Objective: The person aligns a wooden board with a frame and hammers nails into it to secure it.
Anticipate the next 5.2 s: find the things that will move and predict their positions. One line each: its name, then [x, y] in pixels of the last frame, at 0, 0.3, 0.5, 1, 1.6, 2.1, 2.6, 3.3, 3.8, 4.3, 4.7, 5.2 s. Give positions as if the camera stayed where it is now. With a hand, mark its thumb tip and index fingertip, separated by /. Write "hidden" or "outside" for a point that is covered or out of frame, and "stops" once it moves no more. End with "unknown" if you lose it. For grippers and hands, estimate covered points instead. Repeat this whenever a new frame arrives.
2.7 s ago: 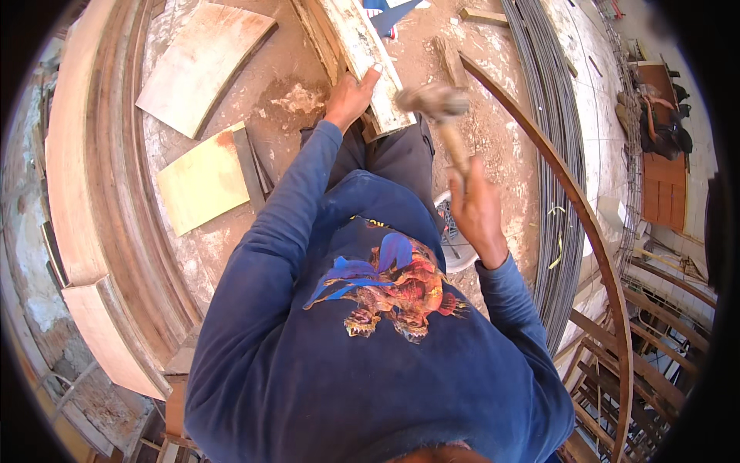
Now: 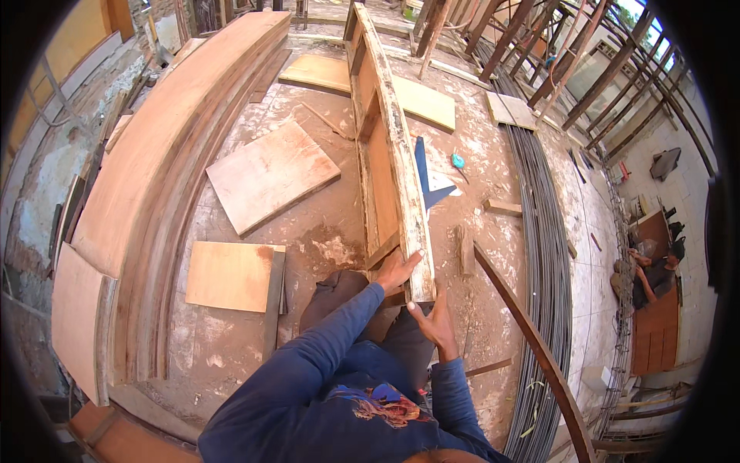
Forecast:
long wooden frame with plywood panel: [387, 156] [375, 144] [380, 149] [395, 163] [377, 170] [344, 178] [359, 180] [416, 165] [403, 199] [404, 218] [422, 232] [417, 228]
left hand: [422, 252]/[415, 255] [413, 251]/[409, 250] [362, 270]/[357, 276] [367, 291]/[380, 303] [303, 260]/[289, 272] [273, 241]/[254, 235] [328, 267]/[291, 253] [352, 300]/[331, 267] [379, 246]/[372, 217] [380, 248]/[373, 220] [386, 260]/[389, 236] [380, 288]/[398, 247]
right hand: [410, 305]/[438, 279] [397, 292]/[437, 268] [406, 292]/[444, 268] [445, 284]/[459, 265] [436, 280]/[427, 276] [399, 286]/[388, 282] [349, 287]/[351, 289] [364, 247]/[393, 234] [393, 263]/[387, 255] [339, 307]/[360, 282] [399, 328]/[412, 322] [445, 375]/[448, 372]

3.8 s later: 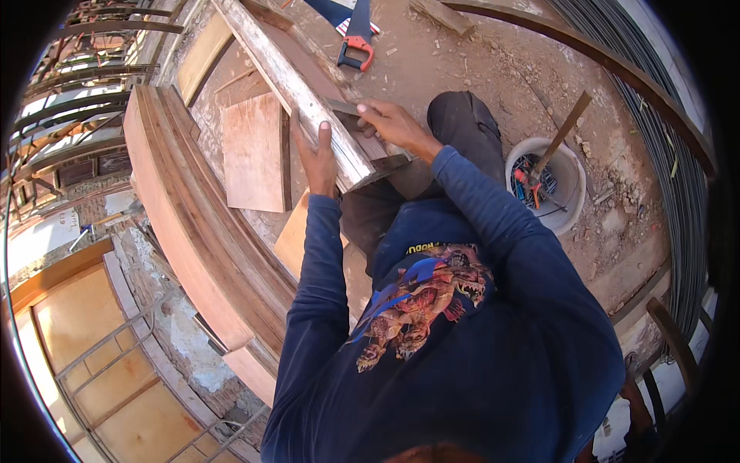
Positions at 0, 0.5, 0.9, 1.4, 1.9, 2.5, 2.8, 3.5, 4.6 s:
ball-peen hammer with wooden handle: [553, 146] [553, 146] [553, 146] [559, 135] [575, 165] [450, 183] [455, 179] [450, 179] [478, 196]
long wooden frame with plywood panel: [295, 69] [311, 81] [325, 77] [316, 81] [308, 81] [307, 77] [309, 75] [308, 76] [307, 70]
left hand: [326, 123]/[297, 111] [323, 128]/[298, 114] [337, 132]/[316, 111] [356, 160]/[330, 111] [366, 145]/[359, 141] [387, 143]/[372, 143] [388, 143]/[373, 143] [388, 144]/[375, 142] [384, 136]/[375, 124]
right hand: [360, 116]/[355, 111] [358, 203]/[355, 161] [425, 168]/[434, 148] [546, 155]/[547, 148] [561, 171]/[575, 155] [435, 203]/[442, 178] [445, 204]/[451, 178] [431, 202]/[447, 178] [464, 213]/[485, 198]

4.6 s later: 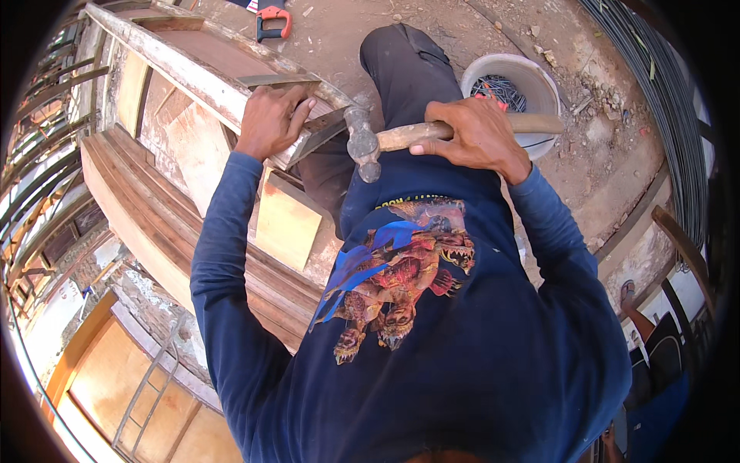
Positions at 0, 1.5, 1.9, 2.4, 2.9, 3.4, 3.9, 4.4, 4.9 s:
ball-peen hammer with wooden handle: [430, 132] [505, 180] [505, 180] [505, 180] hidden hidden hidden hidden hidden
long wooden frame with plywood panel: [208, 64] [224, 48] [223, 41] [223, 47] [223, 65] [222, 49] [223, 56] [224, 63] [217, 61]
small steel nails: hidden hidden hidden hidden hidden hidden [524, 106] [558, 105] hidden
left hand: [309, 98]/[299, 89] [308, 141]/[261, 100] [310, 142]/[260, 101] [309, 142]/[261, 102] [308, 149]/[261, 99] [303, 158]/[259, 105] unknown
right hand: [419, 156]/[442, 132] [506, 98]/[505, 86] [503, 93]/[506, 90] [515, 102]/[518, 100] [504, 82]/[513, 85] [502, 82]/[506, 84] [524, 85]/[519, 84] [547, 96]/[548, 100] [345, 108]/[337, 101]

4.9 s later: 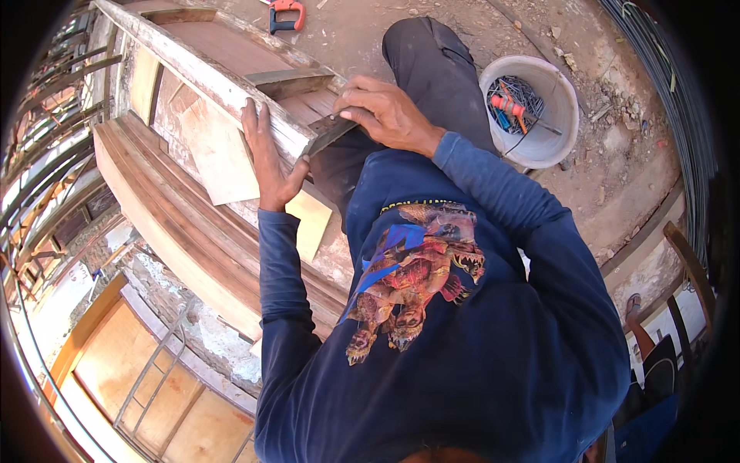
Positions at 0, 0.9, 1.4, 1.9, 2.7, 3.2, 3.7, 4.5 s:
long wooden frame with plywood panel: [220, 64] [227, 72] [225, 74] [238, 99] [242, 108] [214, 106] [234, 91] [236, 90]
small steel nails: hidden hidden hidden [334, 116] [335, 62] [365, 84] hidden hidden
left hand: [309, 156]/[266, 103] [306, 135]/[268, 105] [310, 143]/[268, 109] [321, 146]/[274, 115] [318, 144]/[296, 100] [294, 151]/[287, 109] [288, 147]/[290, 140] [263, 119]/[267, 116]
right hand: [352, 111]/[343, 103] [331, 127]/[313, 132] [322, 136]/[312, 124] [340, 119]/[334, 112] [325, 67]/[336, 62] [364, 91]/[358, 76] [425, 133]/[439, 122] [542, 164]/[544, 177]

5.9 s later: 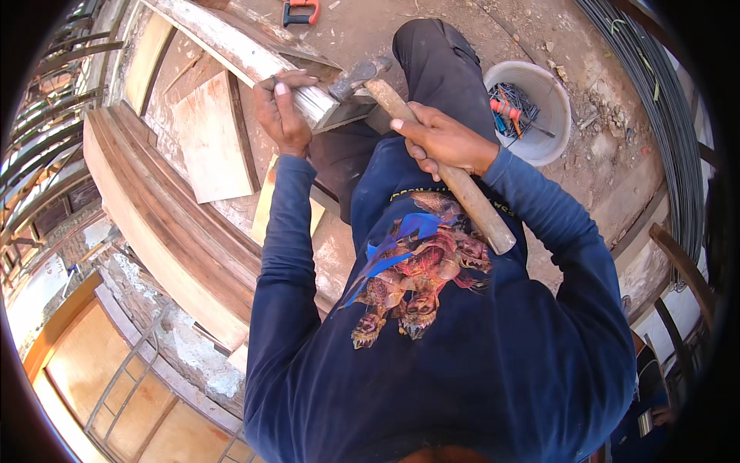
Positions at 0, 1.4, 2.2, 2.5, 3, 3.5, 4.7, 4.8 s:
ball-peen hammer with wooden handle: [414, 133] [425, 82] [392, 69] [372, 76] [388, 83] [402, 80] [372, 90] [393, 54]
long wooden frame with plywood panel: [249, 49] [265, 55] [260, 48] [262, 52] [267, 56] [273, 57] [274, 54] [269, 49]
small steel nails: hidden [319, 88] [326, 86] [329, 87] [336, 89] [337, 85] hidden hidden
left hand: [280, 80]/[289, 78] [328, 92]/[320, 88] [331, 91]/[323, 87] [335, 91]/[325, 89] [333, 91]/[327, 87] [320, 86]/[314, 77] [310, 38]/[312, 34] [312, 38]/[314, 36]
right hand: [394, 121]/[405, 129] [419, 89]/[419, 78] [421, 89]/[412, 45] [405, 96]/[391, 53] [418, 99]/[405, 65] [426, 100]/[417, 61] [432, 92]/[432, 55] [438, 78]/[442, 43]

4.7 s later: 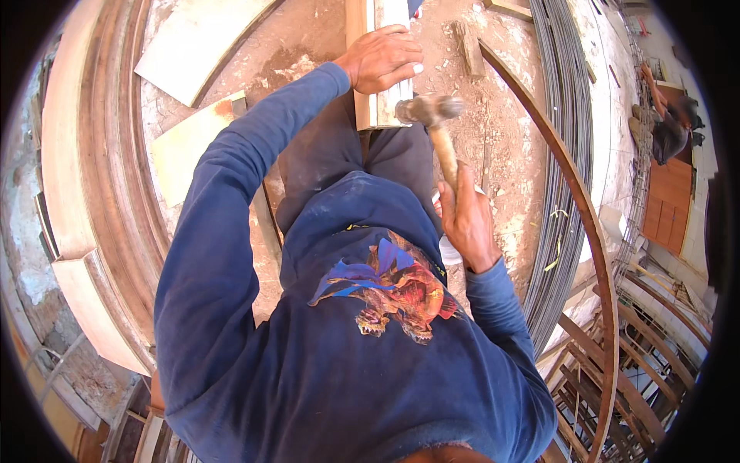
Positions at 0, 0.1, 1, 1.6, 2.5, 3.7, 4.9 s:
ball-peen hammer with wooden handle: [446, 156] [482, 156] [601, 190] [478, 152] [449, 246] [447, 227] [447, 227]
long wooden frame with plywood panel: [379, 41] [383, 36] [375, 41] [378, 34] outside outside outside
left hand: [417, 66]/[414, 62] [418, 68]/[414, 64] [414, 70]/[415, 62] [413, 67]/[413, 60] [386, 70]/[385, 2] [391, 72]/[405, 38] unknown
right hand: [463, 186]/[483, 167] [475, 183]/[492, 166] [530, 196]/[541, 181] [458, 183]/[481, 165] [443, 261]/[449, 263] [350, 133]/[388, 107] unknown

